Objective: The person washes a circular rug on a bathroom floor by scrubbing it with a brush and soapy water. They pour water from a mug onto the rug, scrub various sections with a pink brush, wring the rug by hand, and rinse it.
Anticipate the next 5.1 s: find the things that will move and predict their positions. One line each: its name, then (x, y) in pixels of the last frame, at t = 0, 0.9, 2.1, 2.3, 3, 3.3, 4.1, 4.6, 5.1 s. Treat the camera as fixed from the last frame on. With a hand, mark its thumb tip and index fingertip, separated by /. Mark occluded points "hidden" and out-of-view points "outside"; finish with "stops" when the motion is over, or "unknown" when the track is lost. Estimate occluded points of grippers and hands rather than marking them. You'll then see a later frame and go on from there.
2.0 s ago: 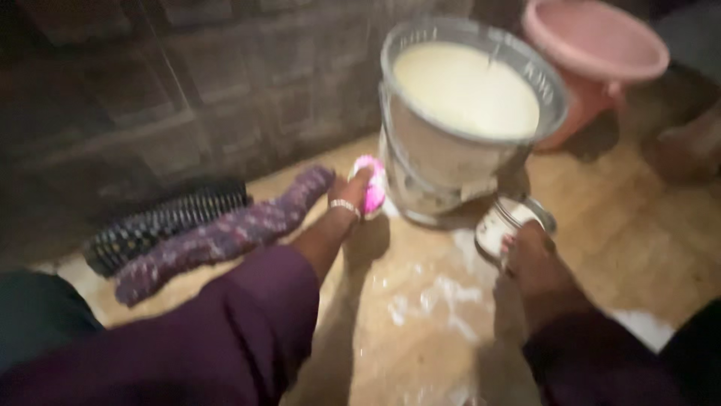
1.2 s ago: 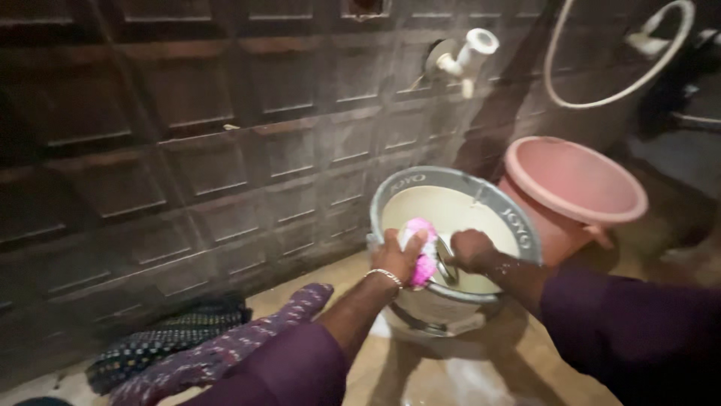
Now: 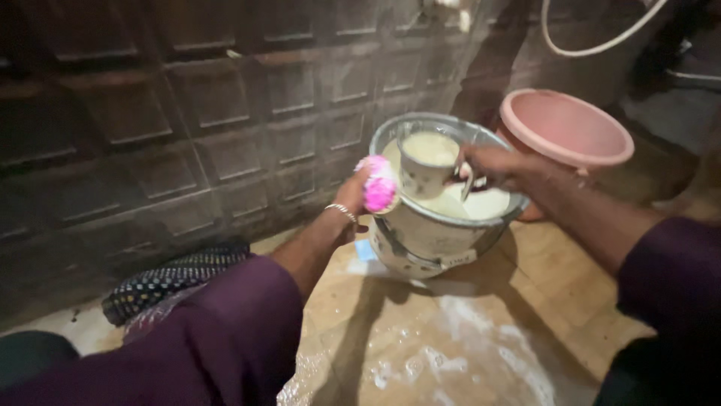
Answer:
pink-bristled scrub brush: (377, 185) (270, 339) outside outside outside outside outside stops
white mug with gray rim: (429, 161) (326, 308) (411, 369) (412, 353) (399, 376) stops
left hand: (365, 166)/(379, 182) (279, 297)/(282, 301) (332, 347)/(331, 342) (335, 355)/(338, 349) (358, 382)/(358, 390) (368, 402)/outside outside outside outside
right hand: (455, 165)/(445, 168) (358, 292)/(358, 308) (443, 348)/(439, 359) (441, 343)/(435, 350) (377, 380)/(378, 371) outside outside outside outside

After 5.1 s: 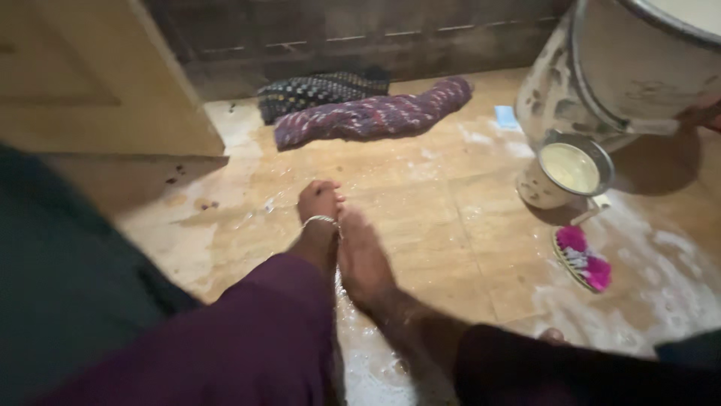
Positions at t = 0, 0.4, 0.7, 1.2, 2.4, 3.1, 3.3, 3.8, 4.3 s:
round purple braided rug: (375, 117) (375, 117) (388, 111) (391, 152) (421, 265) (420, 245) (412, 242) (418, 228) (409, 224)
left hand: (328, 183)/(335, 182) (348, 148)/(348, 151) (382, 122)/(371, 96) (389, 169)/(377, 142) (362, 223)/(358, 213) (396, 205)/(376, 171) (393, 199)/(370, 166) (397, 178)/(385, 150) (444, 207)/(427, 168)
right hand: (348, 242)/(356, 213) (463, 249)/(476, 225) (464, 220)/(479, 192) (424, 140)/(419, 111) (461, 192)/(456, 188) (445, 213)/(472, 189) (453, 211)/(478, 194) (449, 212)/(471, 185) (462, 199)/(480, 177)

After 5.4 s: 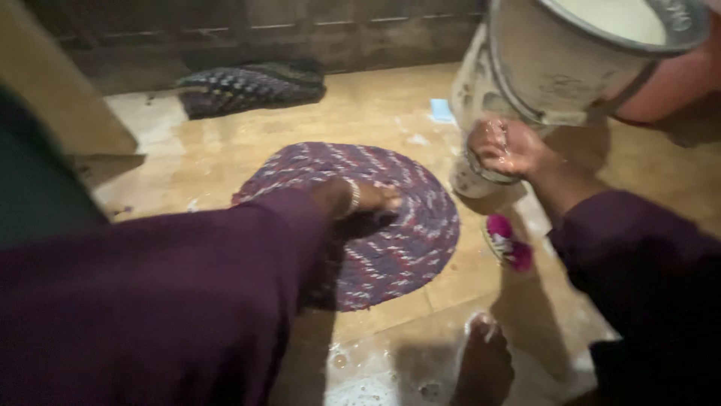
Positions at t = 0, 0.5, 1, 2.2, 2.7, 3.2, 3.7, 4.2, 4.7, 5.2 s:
left hand: (401, 203)/(401, 198) (319, 147)/(332, 153) (280, 176)/(310, 193) (357, 229)/(359, 204) (283, 143)/(307, 142) (339, 192)/(344, 209) (333, 186)/(375, 210) (369, 256)/(369, 259) (355, 187)/(399, 219) (403, 184)/(425, 203)
right hand: (479, 121)/(490, 127) (357, 131)/(341, 146) (458, 138)/(453, 138) (480, 123)/(488, 126) (323, 123)/(311, 140) (468, 145)/(465, 152) (406, 158)/(392, 182) (479, 137)/(484, 133) (487, 118)/(483, 129) (462, 147)/(458, 155)

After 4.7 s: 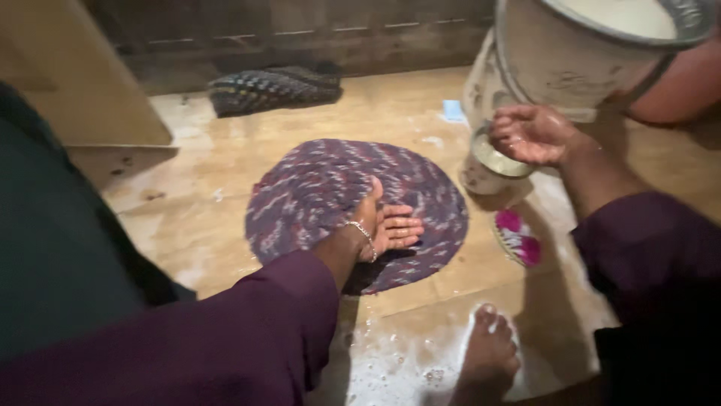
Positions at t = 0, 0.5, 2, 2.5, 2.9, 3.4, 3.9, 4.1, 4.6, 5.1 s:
pink-bristled scrub brush: (517, 237) (517, 237) (493, 223) (485, 227) (399, 197) (361, 201) (357, 204) (360, 208) (341, 230) (438, 242)
left hand: (372, 176)/(411, 210) (416, 176)/(436, 197) (373, 261)/(352, 204) (385, 284)/(359, 201) (383, 281)/(356, 206) (333, 243)/(315, 206) (339, 277)/(318, 206) (338, 277)/(318, 205) (338, 277)/(305, 203) (346, 277)/(309, 202)
right hand: (497, 116)/(493, 126) (473, 144)/(469, 152) (502, 201)/(519, 204) (473, 237)/(480, 224) (393, 184)/(394, 188) (389, 173)/(351, 172) (385, 174)/(346, 179) (387, 176)/(350, 181) (331, 235)/(355, 202) (423, 246)/(438, 226)

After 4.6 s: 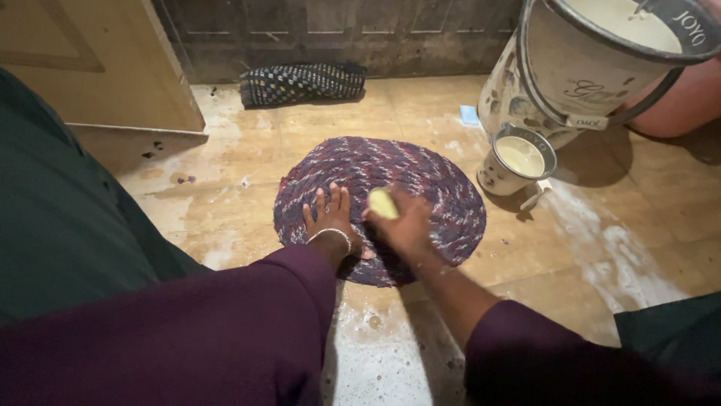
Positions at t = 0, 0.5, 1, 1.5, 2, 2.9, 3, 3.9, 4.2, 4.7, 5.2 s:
pink-bristled scrub brush: (384, 208) (473, 226) (381, 218) (496, 229) (383, 213) (364, 233) (379, 240) (371, 230) (447, 224) (523, 233) (373, 232)
left hand: (371, 256)/(344, 184) (378, 257)/(348, 184) (370, 240)/(346, 179) (377, 257)/(347, 183) (373, 251)/(349, 182) (344, 247)/(351, 190) (335, 252)/(343, 195) (346, 237)/(348, 189) (353, 257)/(348, 189) (350, 248)/(348, 193) (330, 250)/(323, 192)
right hand: (368, 215)/(391, 186) (454, 233)/(469, 215) (367, 225)/(382, 210) (478, 228)/(506, 231) (369, 222)/(383, 207) (353, 250)/(360, 225) (366, 251)/(378, 228) (370, 235)/(391, 218) (427, 232)/(448, 221) (509, 231)/(532, 223) (358, 242)/(369, 222)

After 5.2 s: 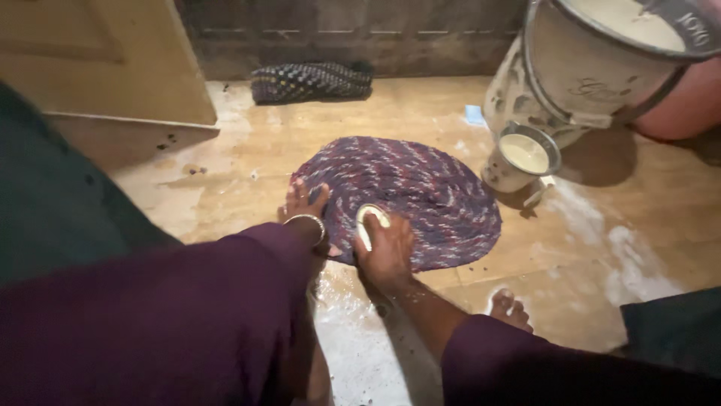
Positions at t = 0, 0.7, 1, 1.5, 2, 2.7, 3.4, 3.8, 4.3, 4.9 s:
pink-bristled scrub brush: (372, 226) (545, 254) (423, 194) (326, 166) (317, 212) (333, 197) (358, 273) (350, 209) (302, 161) (426, 125)
left hand: (329, 245)/(323, 188) (326, 234)/(325, 184) (316, 220)/(318, 185) (288, 178)/(301, 155) (308, 171)/(309, 162) (307, 171)/(305, 161) (307, 172)/(303, 164) (313, 198)/(306, 182) (330, 228)/(301, 191) (328, 224)/(297, 201)
right hand: (358, 236)/(369, 216) (525, 243)/(550, 246) (408, 197)/(437, 183) (324, 184)/(330, 164) (316, 240)/(309, 205) (330, 222)/(328, 189) (365, 303)/(345, 259) (358, 208)/(352, 199) (301, 178)/(295, 165) (406, 124)/(410, 124)

